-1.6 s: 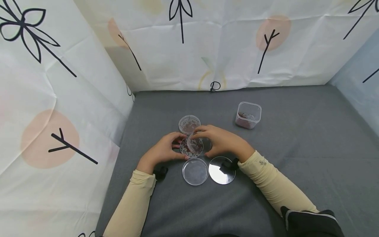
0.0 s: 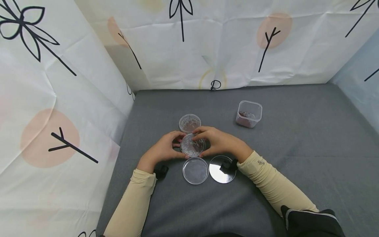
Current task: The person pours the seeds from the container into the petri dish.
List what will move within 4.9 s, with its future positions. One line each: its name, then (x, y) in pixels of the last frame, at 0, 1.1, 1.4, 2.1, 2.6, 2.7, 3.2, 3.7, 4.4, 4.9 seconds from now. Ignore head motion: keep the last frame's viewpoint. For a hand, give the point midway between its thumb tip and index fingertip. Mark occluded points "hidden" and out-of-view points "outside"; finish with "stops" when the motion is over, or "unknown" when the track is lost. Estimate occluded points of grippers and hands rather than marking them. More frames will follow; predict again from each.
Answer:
right hand: (195, 150) (194, 150) (194, 149) (193, 150) (193, 150) (193, 150) (193, 151) (193, 151) (201, 134) (226, 109)

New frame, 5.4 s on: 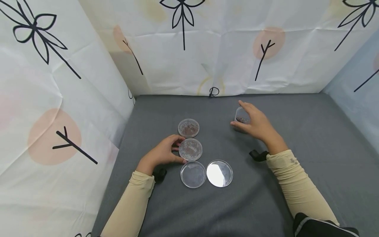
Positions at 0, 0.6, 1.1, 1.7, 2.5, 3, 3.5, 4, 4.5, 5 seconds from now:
clear square plastic seed container: (246, 119) (246, 119) (246, 119) (246, 119) (245, 120) (246, 120) (246, 120) (242, 122) (233, 125) (230, 128)
right hand: (235, 113) (242, 114) (243, 114) (244, 114) (243, 116) (243, 117) (243, 117) (238, 120) (228, 123) (224, 127)

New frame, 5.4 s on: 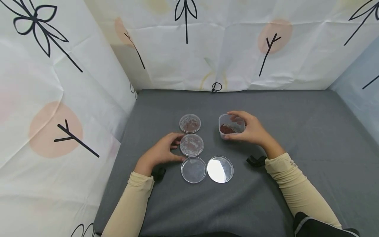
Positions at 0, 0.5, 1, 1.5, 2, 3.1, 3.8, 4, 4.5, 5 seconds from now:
clear square plastic seed container: (232, 126) (231, 128) (231, 131) (231, 132) (230, 134) (214, 144) (205, 150) (204, 150) stops
left hand: (184, 148) (180, 149) (180, 157) (185, 163) (190, 170) stops
right hand: (226, 125) (226, 127) (226, 129) (226, 130) (225, 133) (211, 144) (201, 152) stops

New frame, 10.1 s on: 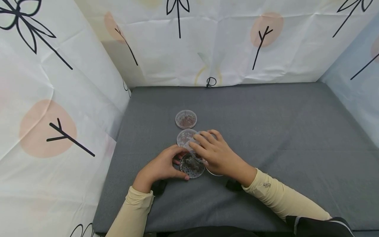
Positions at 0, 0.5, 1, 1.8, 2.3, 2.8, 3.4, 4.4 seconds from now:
clear square plastic seed container: (201, 148) (202, 147) (202, 144) (208, 138) (212, 135) (216, 132) (219, 132) (226, 125)
right hand: (195, 150) (199, 147) (199, 145) (204, 139) (209, 136) (211, 133) (216, 130) (222, 125)

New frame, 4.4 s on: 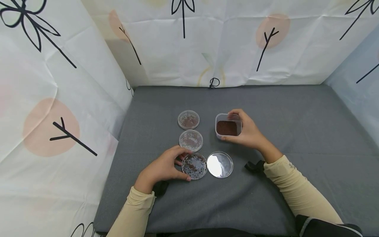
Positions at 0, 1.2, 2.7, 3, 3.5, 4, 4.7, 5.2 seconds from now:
clear round petri dish lid: (220, 165) (220, 165) (220, 165) (220, 165) (220, 165) (220, 164) (219, 160) (220, 156)
right hand: (225, 127) (226, 122) (221, 155) (219, 159) (221, 165) (222, 166) (218, 159) (218, 155)

